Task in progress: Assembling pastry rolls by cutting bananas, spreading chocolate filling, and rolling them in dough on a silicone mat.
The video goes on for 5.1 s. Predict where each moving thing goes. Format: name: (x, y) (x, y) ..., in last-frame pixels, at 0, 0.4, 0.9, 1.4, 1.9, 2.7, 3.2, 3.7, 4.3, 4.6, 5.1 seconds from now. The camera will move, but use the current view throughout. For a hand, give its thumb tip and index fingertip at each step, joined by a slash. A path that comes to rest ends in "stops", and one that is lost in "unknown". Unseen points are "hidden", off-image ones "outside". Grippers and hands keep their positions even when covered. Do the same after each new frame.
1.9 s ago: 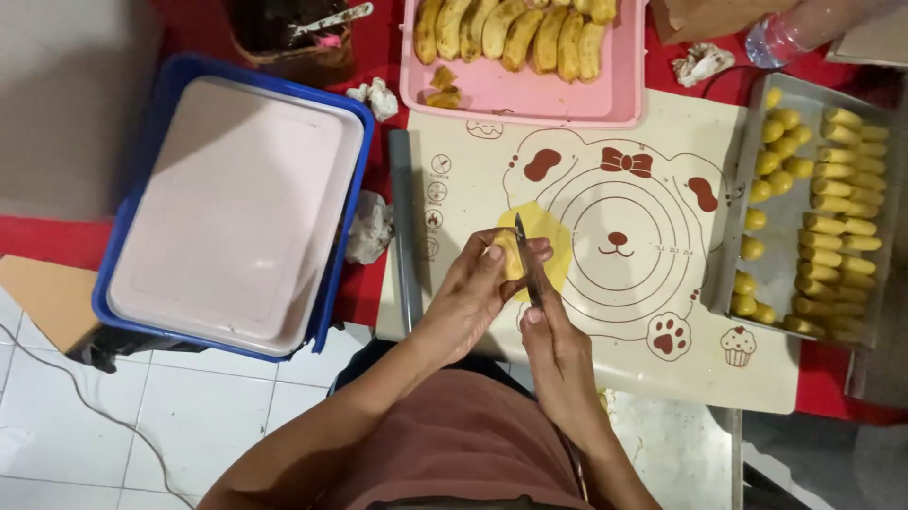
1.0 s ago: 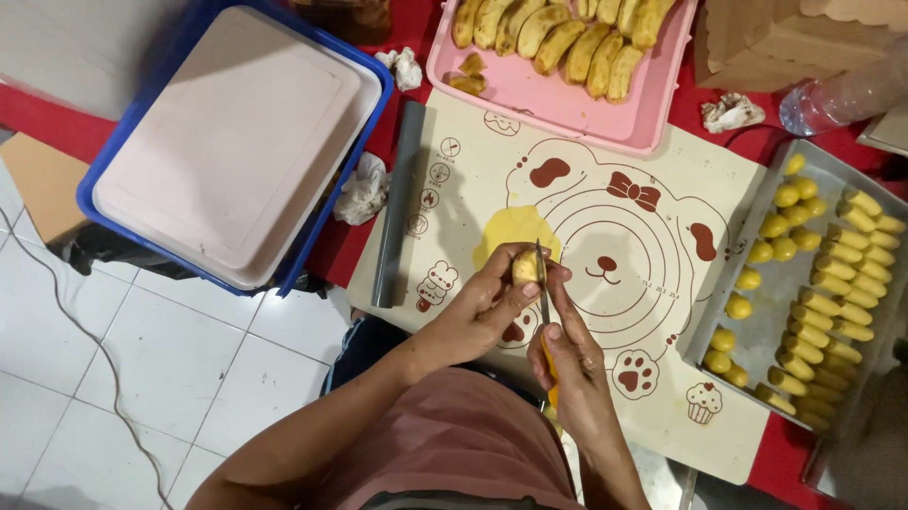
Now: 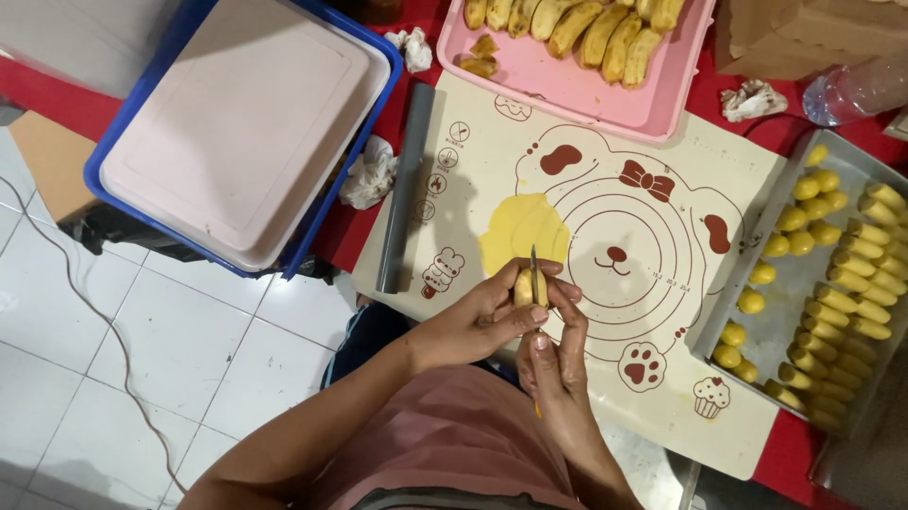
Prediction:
yellow-handled knife: (536, 319) (539, 322) (527, 304) (528, 305) (649, 261) (661, 274) stops
peeled banana piece: (529, 288) (528, 292) (515, 280) (523, 269) (484, 231) (204, 12) outside outside outside outside outside
left hand: (545, 313)/(566, 275) (538, 310)/(566, 284) (529, 296)/(549, 273) (534, 267)/(549, 260) (488, 221)/(499, 212) outside outside outside outside outside outside
right hand: (537, 338)/(545, 286) (536, 337)/(549, 284) (526, 325)/(541, 271) (529, 312)/(553, 261) (637, 270)/(661, 251) outside outside outside outside outside outside

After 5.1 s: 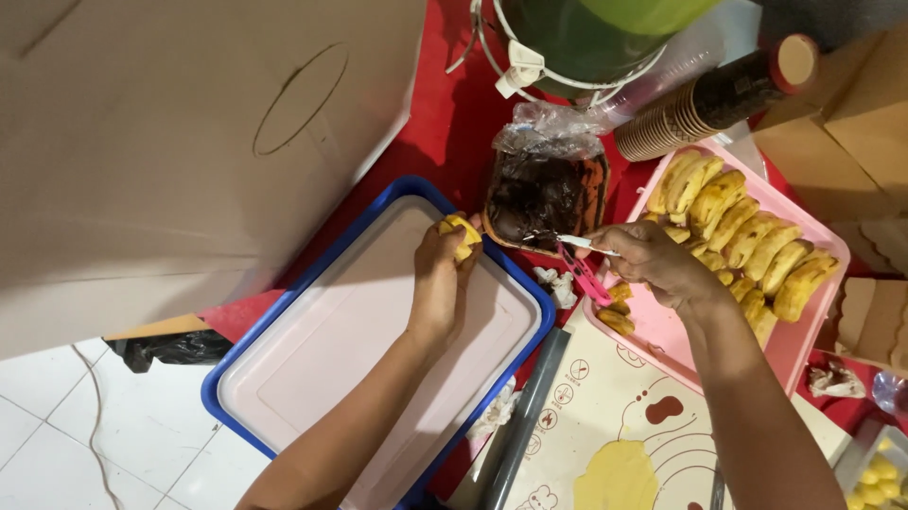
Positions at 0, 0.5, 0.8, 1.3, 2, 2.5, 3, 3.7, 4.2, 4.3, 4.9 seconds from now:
peeled banana piece: (460, 235) (475, 242) (535, 274) (615, 374) (707, 506) outside outside outside outside outside outside
white-handled spoon: (570, 239) (615, 220) (630, 297) (703, 423) outside outside outside outside outside outside outside
left hand: (465, 224)/(464, 214) (470, 237)/(483, 220) (531, 275)/(534, 258) (607, 386)/(617, 354) outside/(700, 480) outside outside outside outside outside outside
right hand: (603, 247)/(586, 251) (667, 248)/(652, 253) (694, 339)/(683, 317) (760, 484)/(749, 452) outside outside outside outside outside outside outside

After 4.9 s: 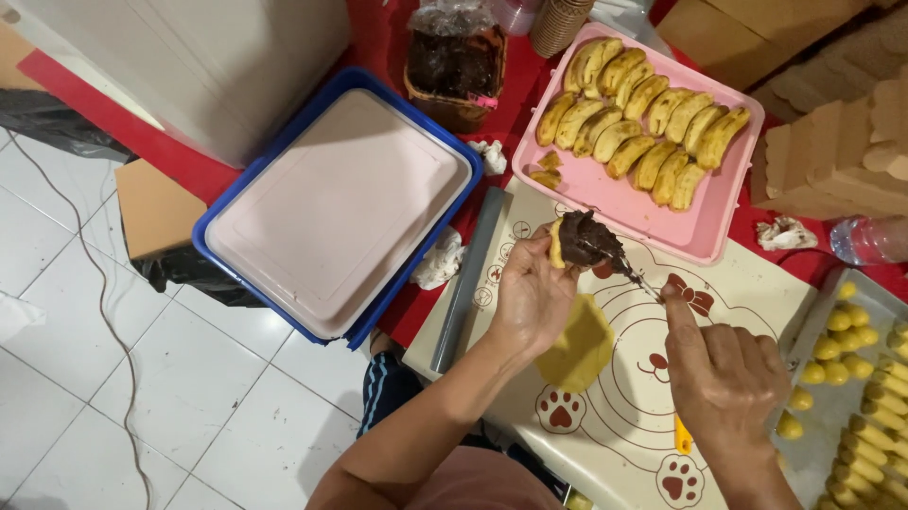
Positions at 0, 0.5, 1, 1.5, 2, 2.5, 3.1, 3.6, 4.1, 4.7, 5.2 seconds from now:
peeled banana piece: (560, 242) (559, 243) (556, 238) (555, 236) (552, 233) (552, 239) (540, 240) (509, 205) (411, 145) (498, 224) (580, 352)
white-handled spoon: (630, 272) (636, 271) (631, 265) (630, 268) (634, 270) (635, 265) (629, 255) (609, 219) (504, 88) (475, 88) (475, 88)
left hand: (548, 242)/(556, 255) (546, 242)/(564, 236) (542, 239)/(565, 233) (545, 235)/(572, 232) (540, 234)/(555, 229) (536, 228)/(564, 227) (534, 229)/(558, 228) (502, 195)/(531, 200) (402, 143)/(429, 145) (485, 220)/(496, 232) (577, 344)/(572, 356)
right hand: (701, 315)/(668, 288) (685, 289)/(685, 293) (689, 288)/(672, 281) (682, 293)/(677, 287) (685, 311)/(672, 289) (677, 300)/(681, 284) (712, 287)/(670, 270) (676, 266)/(645, 223) (523, 102)/(531, 69) (548, 263)/(542, 249) (618, 420)/(615, 403)

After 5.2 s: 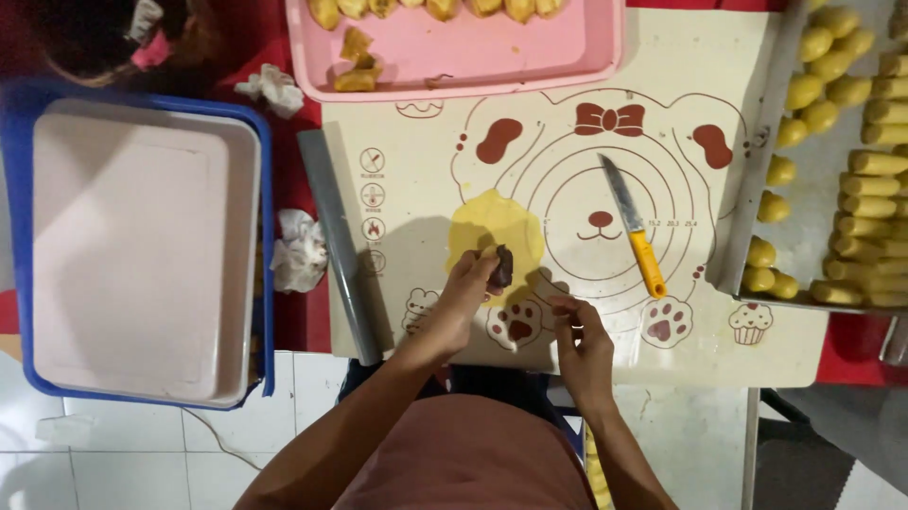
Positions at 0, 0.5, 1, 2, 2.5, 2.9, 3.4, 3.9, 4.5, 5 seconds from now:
left hand: (493, 256)/(497, 268) (503, 251)/(498, 258) (497, 264)/(494, 261) (490, 271)/(480, 261) (493, 278)/(484, 260) (493, 276)/(483, 256) (493, 257)/(493, 245) (446, 264)/(445, 257) (329, 279)/(307, 243) (476, 288)/(484, 243)
right hand: (564, 318)/(555, 301) (586, 319)/(572, 302) (576, 319)/(555, 300) (548, 282)/(529, 269) (553, 283)/(539, 266) (543, 276)/(542, 267) (545, 277)/(541, 267) (558, 287)/(552, 273) (580, 298)/(577, 282) (538, 293)/(543, 251)

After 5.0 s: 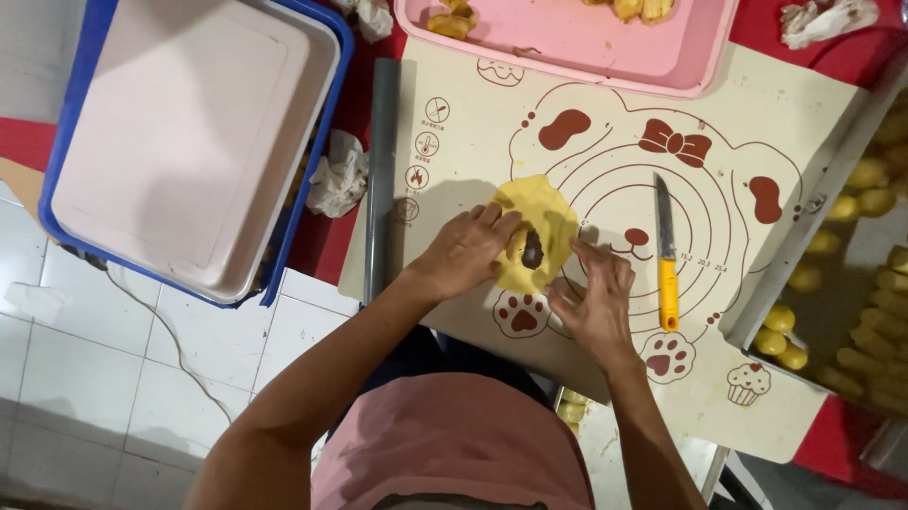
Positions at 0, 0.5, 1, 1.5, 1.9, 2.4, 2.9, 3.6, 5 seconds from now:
left hand: (495, 265)/(517, 223) (505, 255)/(519, 229) (510, 239)/(527, 219) (511, 255)/(531, 221) (512, 251)/(528, 222) (514, 244)/(519, 215) (510, 240)/(518, 218) (535, 247)/(549, 251) (522, 254)/(532, 233)
right hand: (554, 288)/(573, 246) (528, 278)/(546, 215) (530, 270)/(548, 212) (527, 273)/(547, 220) (525, 266)/(547, 217) (526, 270)/(547, 218) (559, 277)/(575, 232) (569, 268)/(572, 250) (567, 265)/(566, 249)

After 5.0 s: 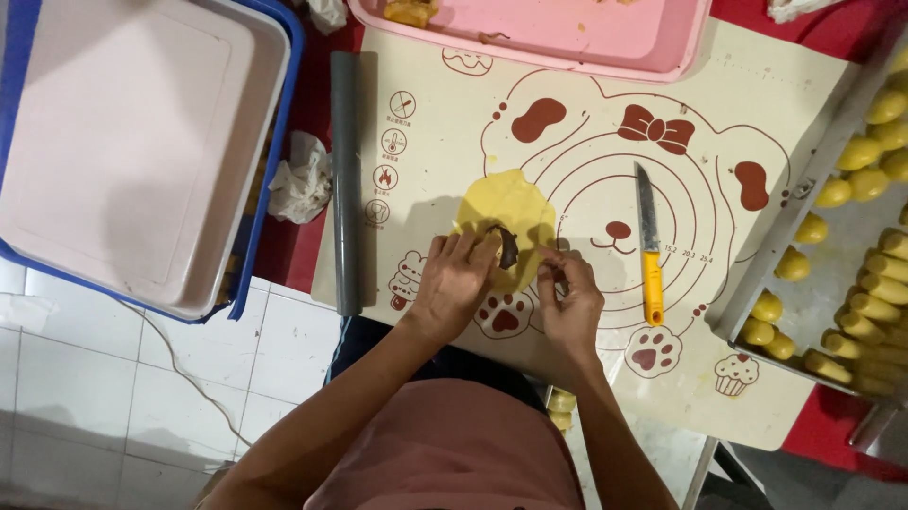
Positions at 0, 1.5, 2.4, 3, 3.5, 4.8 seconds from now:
left hand: (495, 258)/(503, 237) (483, 254)/(489, 248) (478, 254)/(478, 247) (485, 251)/(482, 242) (483, 257)/(484, 238) (488, 245)/(496, 220)
right hand: (543, 266)/(541, 249) (530, 288)/(534, 285) (491, 306)/(489, 291) (490, 307)/(489, 292) (489, 303)/(485, 284) (489, 293)/(490, 258)

